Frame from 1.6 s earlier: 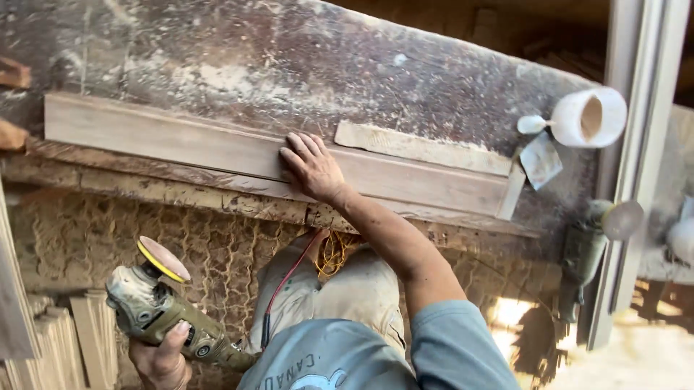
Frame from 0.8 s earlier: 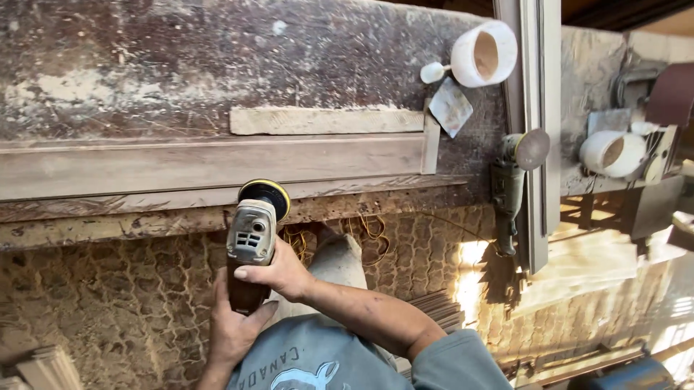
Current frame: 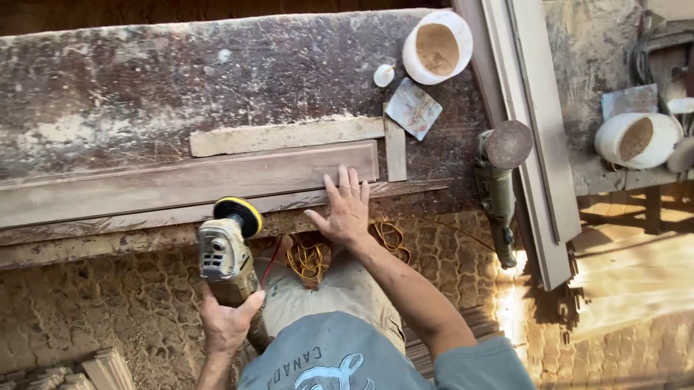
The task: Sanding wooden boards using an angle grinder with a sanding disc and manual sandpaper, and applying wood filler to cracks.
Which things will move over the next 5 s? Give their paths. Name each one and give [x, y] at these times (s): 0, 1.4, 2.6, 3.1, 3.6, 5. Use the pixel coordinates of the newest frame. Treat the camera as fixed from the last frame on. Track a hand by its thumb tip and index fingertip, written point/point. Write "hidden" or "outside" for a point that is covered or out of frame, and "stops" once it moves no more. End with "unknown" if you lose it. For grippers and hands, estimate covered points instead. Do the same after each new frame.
angle grinder with yellow-rimmed disc: [230, 269] outside [311, 198] [348, 196] [352, 205] [150, 241]
left hand: [258, 293]/[231, 267] [6, 342]/[52, 331] [299, 259]/[302, 269] [326, 253]/[324, 263] [326, 262]/[325, 265] [160, 301]/[176, 316]
right hand: [311, 212]/[335, 172] outside [298, 216]/[301, 205] [331, 211]/[332, 201] [332, 223]/[332, 213] [122, 269]/[138, 249]

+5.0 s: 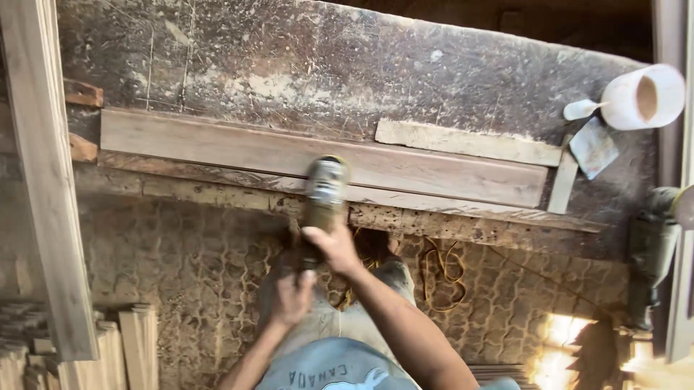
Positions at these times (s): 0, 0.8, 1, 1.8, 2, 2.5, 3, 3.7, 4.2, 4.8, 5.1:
angle grinder with yellow-rimmed disc: [321, 209] [187, 180] [98, 169] [122, 187] [101, 180] [163, 191] [235, 207] [395, 209] [106, 184] [219, 188] [125, 174]
left hand: [310, 272]/[314, 290] [168, 247]/[204, 246] [104, 233]/[137, 246] [98, 251]/[136, 245] [105, 253]/[144, 258] [145, 261]/[171, 274] [226, 276]/[242, 285] [368, 262]/[365, 266] [134, 241]/[163, 257] [211, 252]/[230, 267] [147, 235]/[173, 252]
right hand: [310, 230]/[313, 214] [181, 197]/[198, 183] [79, 189]/[104, 178] [87, 209]/[117, 204] [63, 208]/[93, 203] [132, 216]/[154, 209] [209, 229]/[221, 224] [393, 221]/[389, 213] [90, 207]/[115, 196] [192, 211]/[205, 209] [104, 195]/[119, 185]

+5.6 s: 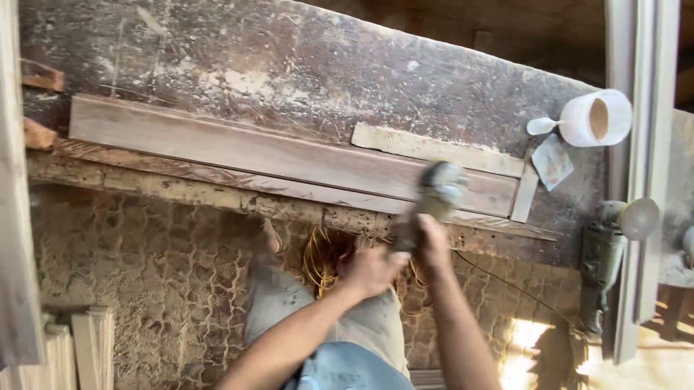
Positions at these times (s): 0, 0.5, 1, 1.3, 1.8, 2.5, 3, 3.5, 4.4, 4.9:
angle grinder with yellow-rimmed disc: [432, 206] [312, 192] [108, 186] [318, 219] [516, 274] [201, 240] [101, 173] [452, 233] [546, 245] hidden
long wooden board: [293, 159] [293, 159] [293, 159] [293, 159] [293, 159] [293, 159] [293, 159] [293, 159] [337, 160] [286, 180]
left hand: [403, 257]/[394, 271] [296, 254]/[294, 266] [124, 260]/[151, 274] [304, 285]/[308, 295] [470, 328]/[449, 317] [249, 312]/[255, 305] [120, 244]/[153, 257] [425, 283]/[408, 288] [335, 163]/[317, 132] [311, 194]/[294, 177]
right hand: [423, 219]/[413, 218] [305, 209]/[304, 208] [89, 215]/[119, 197] [311, 240]/[309, 235] [502, 280]/[496, 263] [195, 273]/[204, 240] [89, 202]/[119, 185] [442, 246]/[431, 237] [512, 252]/[512, 215] unknown

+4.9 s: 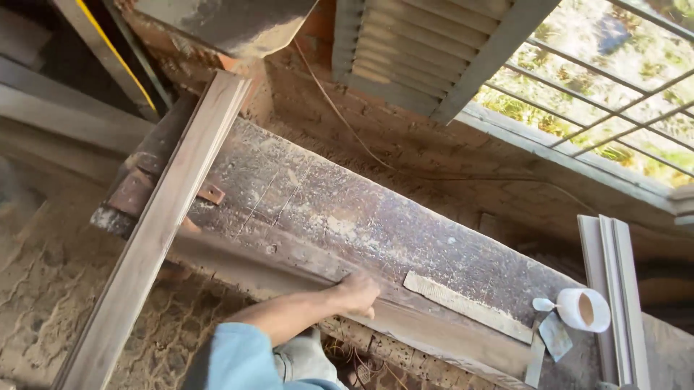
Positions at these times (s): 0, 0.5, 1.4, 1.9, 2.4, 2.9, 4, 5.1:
long wooden board: [342, 298] [194, 218] hidden hidden hidden hidden hidden hidden
long wooden board with cracks: [628, 303] [628, 303] [628, 303] [628, 303] outside [672, 350] [370, 292] [359, 299]
small white glue bottle: [542, 304] [542, 304] [542, 304] [542, 304] [542, 304] [542, 304] [542, 304] [485, 362]
left hand: [367, 316]/[355, 298] [199, 237]/[194, 238] [340, 304]/[330, 297] unknown

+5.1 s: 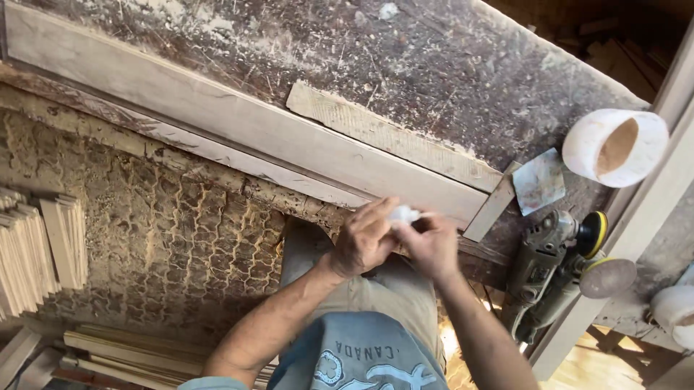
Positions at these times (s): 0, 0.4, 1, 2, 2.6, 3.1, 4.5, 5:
small white glue bottle: [402, 216] [337, 189] [339, 189] [369, 215] [436, 235] [425, 231] [217, 130] [204, 120]
left hand: [399, 232]/[386, 220] [345, 194]/[336, 191] [346, 192]/[336, 200] [375, 220]/[368, 223] [441, 246]/[429, 242] [430, 243]/[425, 239] [220, 134]/[215, 145] [198, 125]/[198, 137]
right hand: [398, 220]/[406, 207] [404, 251]/[412, 231] [449, 242]/[455, 250] [448, 240]/[456, 248] [451, 242]/[457, 245] [615, 189]/[617, 177] unknown

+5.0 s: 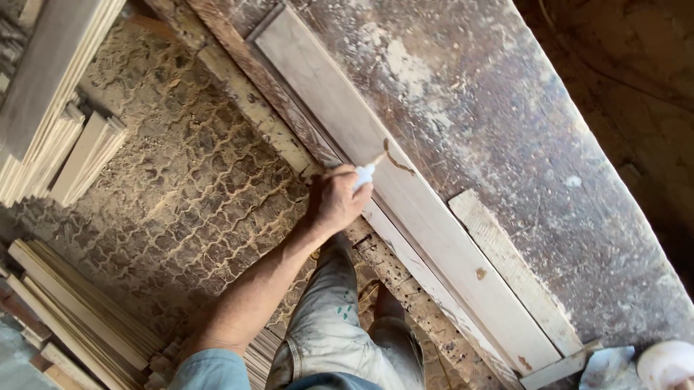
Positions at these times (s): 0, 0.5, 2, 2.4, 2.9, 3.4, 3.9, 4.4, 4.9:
small white glue bottle: [362, 175] [361, 183] [465, 284] [460, 280] [445, 275] [444, 273] [455, 276] [474, 307] [525, 379]
pale blue sandpaper square: [607, 368] [607, 368] [494, 355] [517, 358] [481, 323] [475, 329] [472, 323] [513, 359] outside
left hand: [365, 182]/[357, 190] [364, 190]/[361, 187] [466, 293]/[467, 280] [457, 287]/[457, 277] [443, 284]/[449, 270] [440, 282]/[448, 268] [450, 285]/[458, 270] [471, 318]/[478, 302] [520, 387]/[526, 377]

